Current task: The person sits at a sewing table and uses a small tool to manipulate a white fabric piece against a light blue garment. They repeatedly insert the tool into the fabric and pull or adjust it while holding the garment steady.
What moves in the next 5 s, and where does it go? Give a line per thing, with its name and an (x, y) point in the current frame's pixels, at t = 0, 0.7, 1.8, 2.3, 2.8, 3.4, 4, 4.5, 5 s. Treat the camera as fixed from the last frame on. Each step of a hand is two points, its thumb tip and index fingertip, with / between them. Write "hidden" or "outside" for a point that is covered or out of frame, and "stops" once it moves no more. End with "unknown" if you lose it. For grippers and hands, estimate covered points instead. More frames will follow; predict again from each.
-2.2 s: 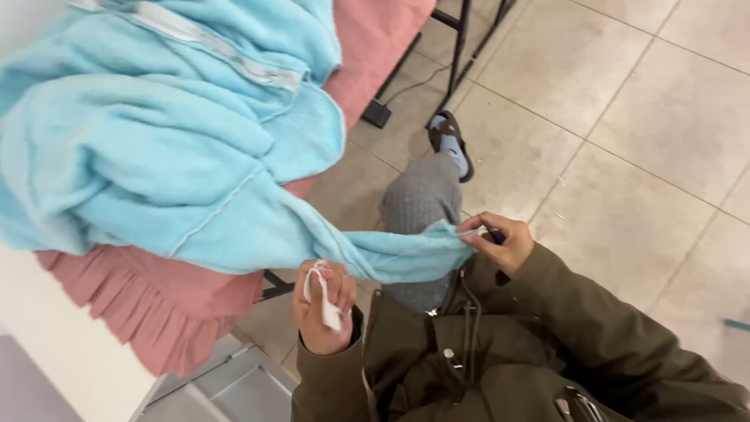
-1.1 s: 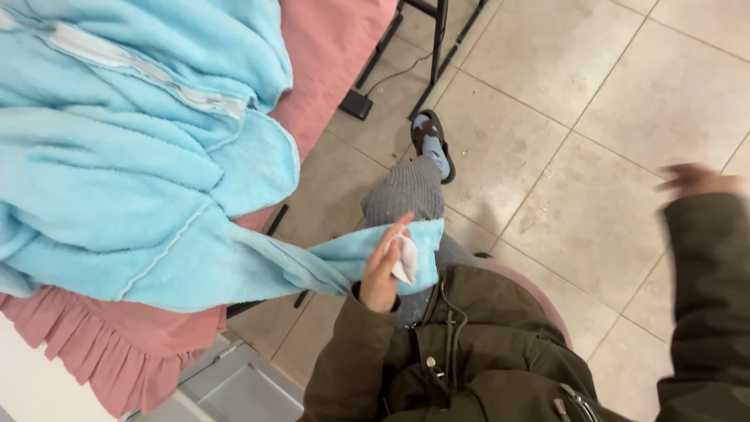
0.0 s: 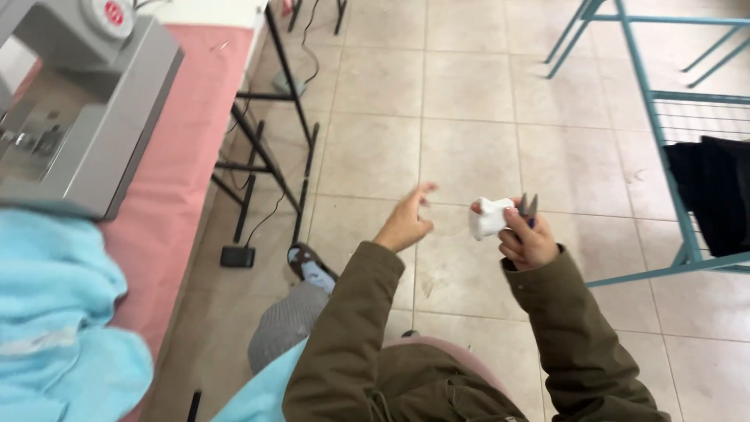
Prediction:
loose white fabric cuff: (491, 217) (515, 173) (448, 216) (453, 215) (457, 216) (458, 222) (437, 239) (323, 209) (211, 185)
blue-handled thread snips: (527, 212) (542, 197) (476, 241) (477, 241) (481, 236) (484, 238) (467, 248) (452, 253) (399, 235)
left hand: (434, 213)/(429, 183) (395, 205)/(398, 211) (426, 198)/(427, 197) (455, 217)/(444, 216) (447, 216)/(444, 206) (437, 217)/(440, 206) (430, 226)/(438, 212) (314, 200)/(317, 194) (217, 186)/(189, 167)
right hand: (510, 214)/(508, 208) (525, 191)/(526, 185) (454, 239)/(468, 202) (456, 241)/(467, 204) (459, 243)/(467, 201) (464, 240)/(470, 198) (448, 256)/(444, 221) (426, 254)/(433, 259) (393, 250)/(385, 245)

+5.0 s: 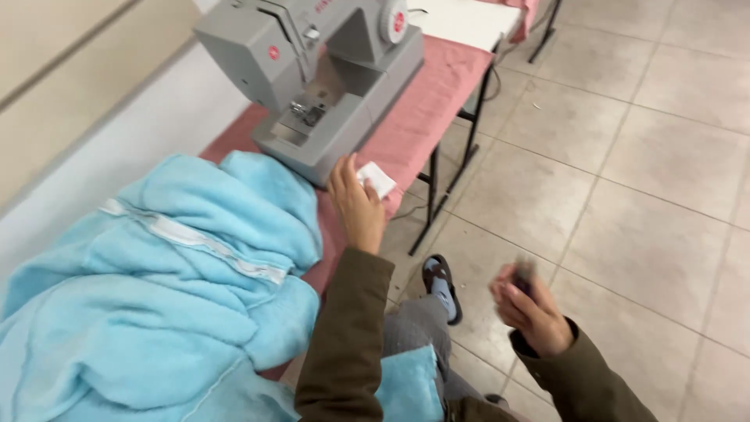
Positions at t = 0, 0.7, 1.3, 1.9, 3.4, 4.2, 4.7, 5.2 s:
loose white fabric cuff: (376, 181) (363, 220) stops
blue-handled thread snips: (523, 278) (495, 354) outside outside outside outside outside outside
left hand: (366, 178)/(352, 156) (494, 365)/(515, 337) outside outside outside outside outside outside
right hand: (512, 291)/(503, 282) (519, 368)/(499, 403) (506, 404)/outside (513, 420)/outside outside outside outside outside

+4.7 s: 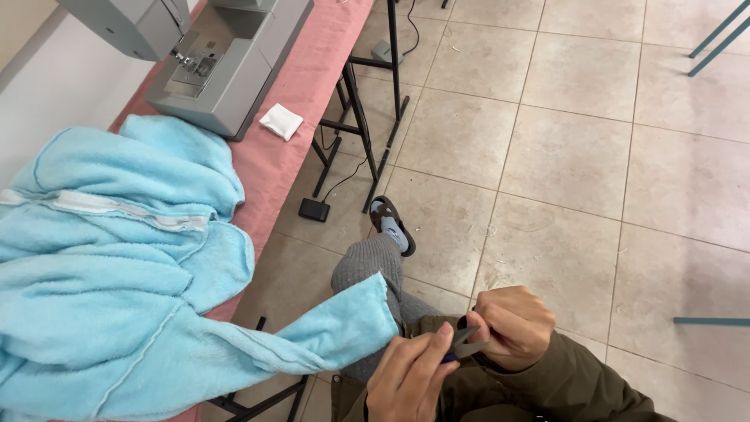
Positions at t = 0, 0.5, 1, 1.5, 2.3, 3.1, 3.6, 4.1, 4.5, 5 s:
light blue fleece garment: (123, 275) (123, 275) (123, 275) (107, 278) (107, 286) (96, 288) (80, 288) (95, 278) (100, 277) (102, 274)
blue-handled thread snips: (458, 347) (462, 334) (401, 309) (444, 265) hidden (386, 308) (404, 302) (449, 237) (464, 232) (454, 237)
left hand: (454, 359)/(447, 326) (453, 346)/(452, 318) (405, 316)/(395, 287) (412, 321)/(385, 295) (320, 332)/(338, 329) (321, 325)/(331, 314) (355, 338)/(336, 303) (378, 294)/(372, 294) (364, 289)/(368, 292) (354, 293)/(357, 300)
right hand: (464, 309)/(485, 328) (469, 306)/(494, 328) (493, 239)/(488, 239) (455, 250)/(438, 265) (368, 342)/(362, 320) (366, 327)/(358, 307) (382, 317)/(379, 314) (429, 243)/(433, 245) (441, 236)/(439, 222) (433, 240)/(434, 242)

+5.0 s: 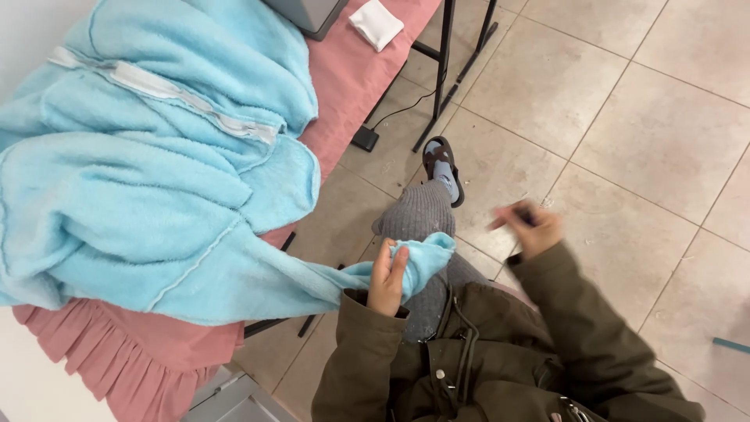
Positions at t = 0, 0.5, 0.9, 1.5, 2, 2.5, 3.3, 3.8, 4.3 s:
light blue fleece garment: (158, 176) (157, 176) (162, 176) (154, 174) (160, 190) (154, 183) (146, 191) (148, 198) (171, 201)
blue-handled thread snips: (524, 216) (513, 248) (502, 249) (461, 294) (451, 236) (513, 192) (424, 263) (494, 226) (619, 207)
left hand: (405, 250)/(405, 257) (392, 249)/(401, 242) (393, 256)/(402, 247) (412, 337)/(412, 328) (379, 294)/(385, 284) (364, 297)/(362, 295) (434, 301)/(383, 273) (407, 287)/(404, 274) (23, 418)/(2, 406)
right hand: (499, 213)/(499, 215) (482, 241)/(484, 233) (475, 239)/(476, 236) (445, 299)/(433, 294) (437, 246)/(435, 223) (495, 196)/(508, 171) (410, 270)/(399, 259) (468, 225)/(464, 224) (597, 209)/(607, 201)

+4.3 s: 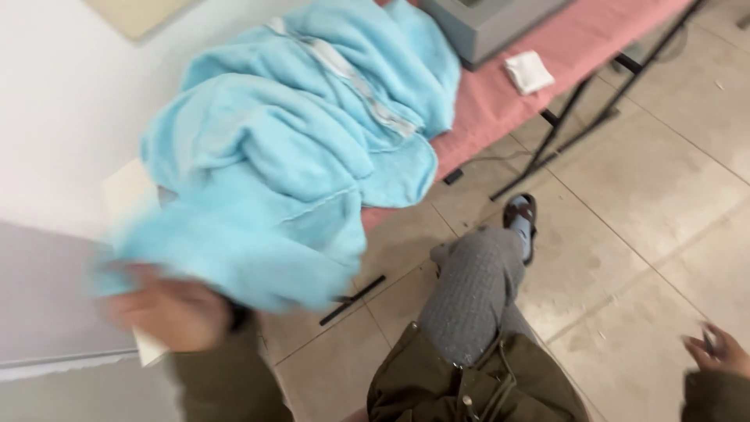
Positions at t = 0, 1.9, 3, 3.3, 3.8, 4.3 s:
light blue fleece garment: (293, 158) (242, 114) (310, 196) (308, 199) (315, 194) (319, 196)
blue-handled thread snips: (712, 342) outside (595, 256) (598, 301) (635, 315) (620, 318)
right hand: (685, 334)/(699, 330) outside (569, 251)/(580, 249) (573, 292)/(586, 291) (585, 312)/(595, 303) (584, 306)/(588, 303)

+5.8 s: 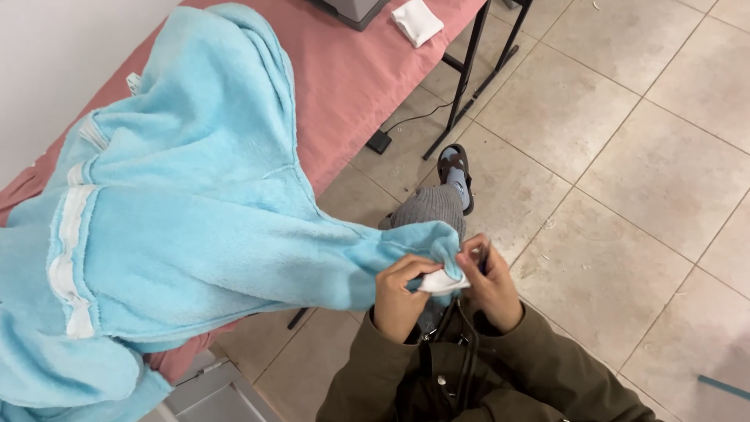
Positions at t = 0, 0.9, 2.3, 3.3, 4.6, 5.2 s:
light blue fleece garment: (187, 223) (184, 223) (186, 223) (200, 220) (209, 210) (210, 208)
blue-handled thread snips: (483, 258) (485, 241) (490, 258) (462, 257) (483, 328) (472, 319)
left hand: (436, 275)/(438, 262) (437, 287)/(450, 284) (440, 274)/(449, 269) (456, 286)/(456, 279) (435, 294)/(440, 286) (439, 294)/(447, 289)
right hand: (459, 255)/(462, 256) (457, 246)/(465, 238) (469, 248)/(460, 244) (449, 265)/(441, 269) (482, 310)/(454, 329) (477, 314)/(455, 330)

